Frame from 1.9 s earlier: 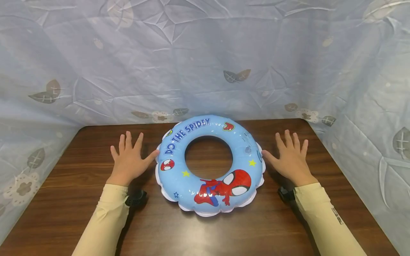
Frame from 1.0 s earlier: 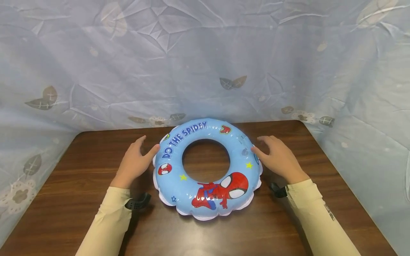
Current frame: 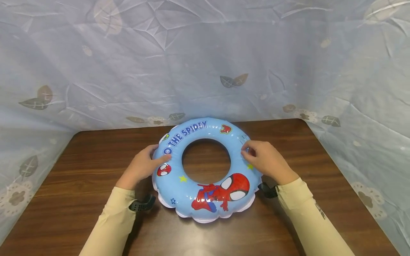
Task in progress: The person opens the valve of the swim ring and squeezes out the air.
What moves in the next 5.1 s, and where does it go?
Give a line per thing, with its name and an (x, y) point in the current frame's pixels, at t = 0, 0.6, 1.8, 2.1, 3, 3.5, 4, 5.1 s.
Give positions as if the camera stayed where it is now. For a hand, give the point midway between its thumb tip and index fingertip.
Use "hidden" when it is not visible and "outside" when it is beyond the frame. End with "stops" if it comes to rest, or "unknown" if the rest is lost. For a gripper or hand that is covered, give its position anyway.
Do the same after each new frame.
left hand: (163, 150) (163, 151) (164, 151) (164, 151) (163, 151) (168, 148) (174, 152) (176, 152)
right hand: (242, 154) (244, 154) (246, 151) (249, 149) (250, 151) (245, 153) (245, 156) (246, 150)

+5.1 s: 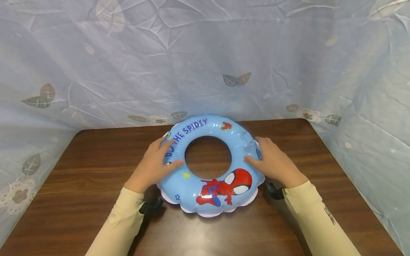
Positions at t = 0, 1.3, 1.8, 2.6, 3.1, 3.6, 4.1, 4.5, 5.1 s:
left hand: (179, 151) (197, 179) (197, 180) (200, 182) (202, 186) stops
right hand: (250, 149) (218, 182) (218, 183) stops

